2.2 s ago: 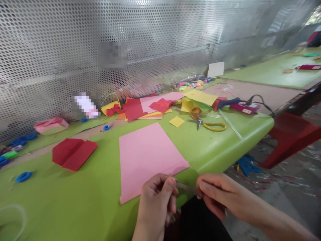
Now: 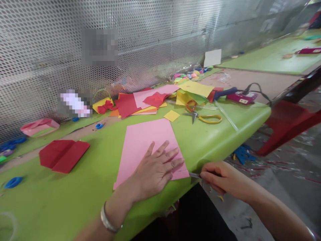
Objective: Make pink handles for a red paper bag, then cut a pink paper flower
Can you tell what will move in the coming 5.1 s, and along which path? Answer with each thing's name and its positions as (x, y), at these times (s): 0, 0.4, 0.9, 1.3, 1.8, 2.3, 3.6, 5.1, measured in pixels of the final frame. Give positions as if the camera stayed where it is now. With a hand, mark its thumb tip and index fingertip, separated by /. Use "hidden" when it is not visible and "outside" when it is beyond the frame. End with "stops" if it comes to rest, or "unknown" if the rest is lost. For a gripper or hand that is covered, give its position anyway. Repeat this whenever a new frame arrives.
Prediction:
thin metal blade: (195, 175) (196, 175) (193, 180) (184, 178) (187, 173) (184, 177) (178, 179) (167, 186)
pink paper sheet: (148, 149) (152, 146) (151, 146) (151, 146) (150, 145) (151, 145) (149, 148) (144, 155)
right hand: (198, 174)/(209, 185) (197, 175)/(208, 184) (198, 181)/(208, 190) (191, 181)/(199, 194) (192, 173)/(187, 175) (192, 180)/(187, 182) (186, 182)/(182, 182) (176, 189)/(173, 187)

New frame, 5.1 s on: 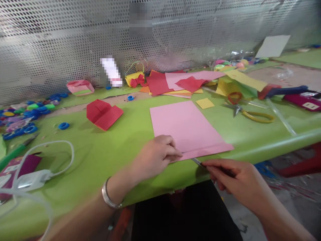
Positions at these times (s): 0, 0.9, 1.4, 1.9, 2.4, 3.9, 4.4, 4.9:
thin metal blade: (199, 163) (184, 168) (175, 169) (168, 189) (208, 117) stops
pink paper sheet: (185, 127) (186, 130) (185, 131) (183, 130) (179, 123) stops
folded pink paper strip: hidden hidden hidden hidden (192, 151) (187, 162) (192, 172) (181, 174)
blue hot glue gun: (283, 91) (283, 91) (283, 91) (283, 91) (283, 91) hidden hidden (220, 134)
left hand: (182, 159)/(187, 159) (171, 163)/(177, 163) (169, 167)/(173, 162) (169, 163)/(173, 161) (172, 160)/(176, 154) (158, 161)/(163, 154) (157, 156)/(167, 157) (157, 158)/(165, 159)
right hand: (208, 168)/(202, 166) (192, 173)/(185, 172) (183, 178)/(177, 177) (183, 187)/(175, 179) (219, 141)/(208, 138) unknown

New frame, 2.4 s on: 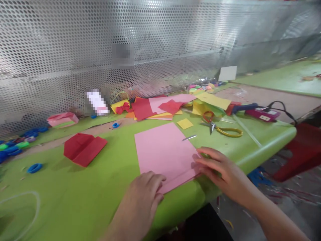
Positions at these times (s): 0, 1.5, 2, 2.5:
folded pink paper strip: (180, 179) (174, 195) (179, 208) (170, 213)
blue hot glue gun: (243, 108) hidden hidden (200, 154)
left hand: (160, 193)/(164, 185) (144, 199)/(148, 189) (142, 194)/(153, 193) (143, 195)/(153, 195)

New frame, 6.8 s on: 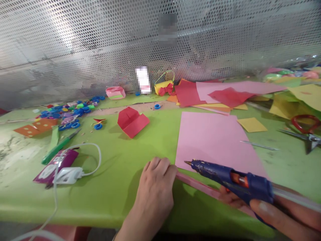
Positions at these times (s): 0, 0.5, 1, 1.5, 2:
folded pink paper strip: (210, 191) (207, 189) (200, 185) stops
blue hot glue gun: hidden (201, 163) (189, 165) (185, 164) (185, 164)
left hand: (164, 175)/(174, 177) (165, 183)/(173, 177) (163, 185)/(173, 177) (166, 181)/(173, 175) (167, 182)/(173, 178)

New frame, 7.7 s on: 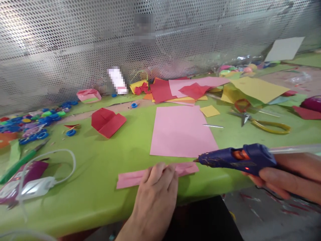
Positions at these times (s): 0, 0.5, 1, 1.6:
folded pink paper strip: (158, 174) (160, 172) (162, 164) (165, 161)
blue hot glue gun: (241, 159) (235, 161) (230, 163) (208, 158)
left hand: (172, 178)/(178, 171) (182, 182)/(187, 170) (184, 184)/(191, 168) (180, 184)/(187, 172)

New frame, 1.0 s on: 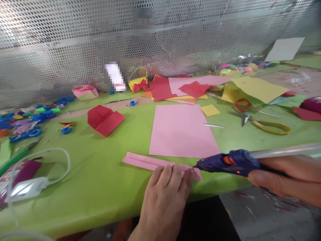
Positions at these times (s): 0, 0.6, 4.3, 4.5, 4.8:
folded pink paper strip: (161, 165) (163, 161) (168, 163) stops
blue hot glue gun: (231, 163) (207, 158) hidden (283, 106) (296, 109)
left hand: (184, 185)/(191, 169) (180, 185)/(187, 172) (134, 169)/(141, 155) (130, 165)/(130, 141) (137, 165)/(146, 139)
right hand: (245, 174)/(247, 179) (217, 167)/(213, 169) unknown

